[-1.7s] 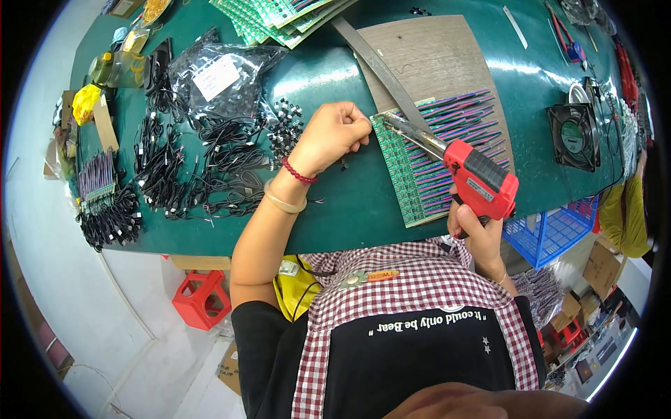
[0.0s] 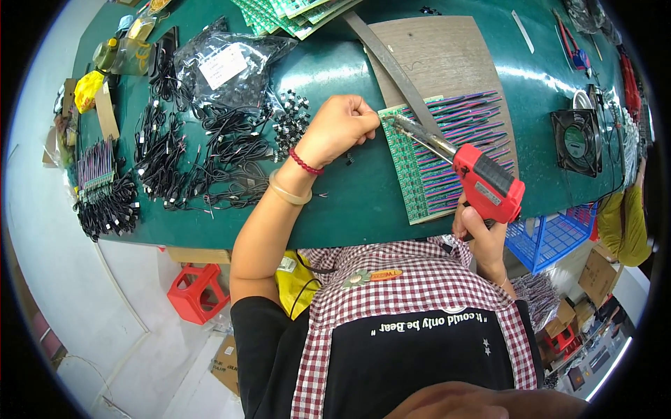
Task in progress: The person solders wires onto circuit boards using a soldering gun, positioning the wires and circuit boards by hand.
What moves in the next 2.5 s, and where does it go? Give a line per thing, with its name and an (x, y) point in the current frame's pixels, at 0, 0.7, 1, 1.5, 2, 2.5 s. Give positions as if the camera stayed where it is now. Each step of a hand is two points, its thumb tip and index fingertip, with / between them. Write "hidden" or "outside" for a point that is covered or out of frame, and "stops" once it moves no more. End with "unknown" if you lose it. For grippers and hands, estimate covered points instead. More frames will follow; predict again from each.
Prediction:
red soldering gun: (482, 180) (509, 181) (524, 181) (485, 184) (482, 178) (502, 166)
small black connector: (349, 161) (349, 161) (378, 183) (431, 225) (432, 213) hidden
left hand: (375, 120)/(372, 126) (373, 117)/(368, 124) (348, 155)/(339, 151) (422, 219)/(418, 214) (426, 215)/(425, 209) (379, 150)/(377, 151)
right hand: (462, 209)/(460, 191) (489, 208)/(479, 182) (504, 207)/(492, 179) (438, 225)/(454, 175) (439, 211)/(441, 207) (471, 200)/(465, 168)

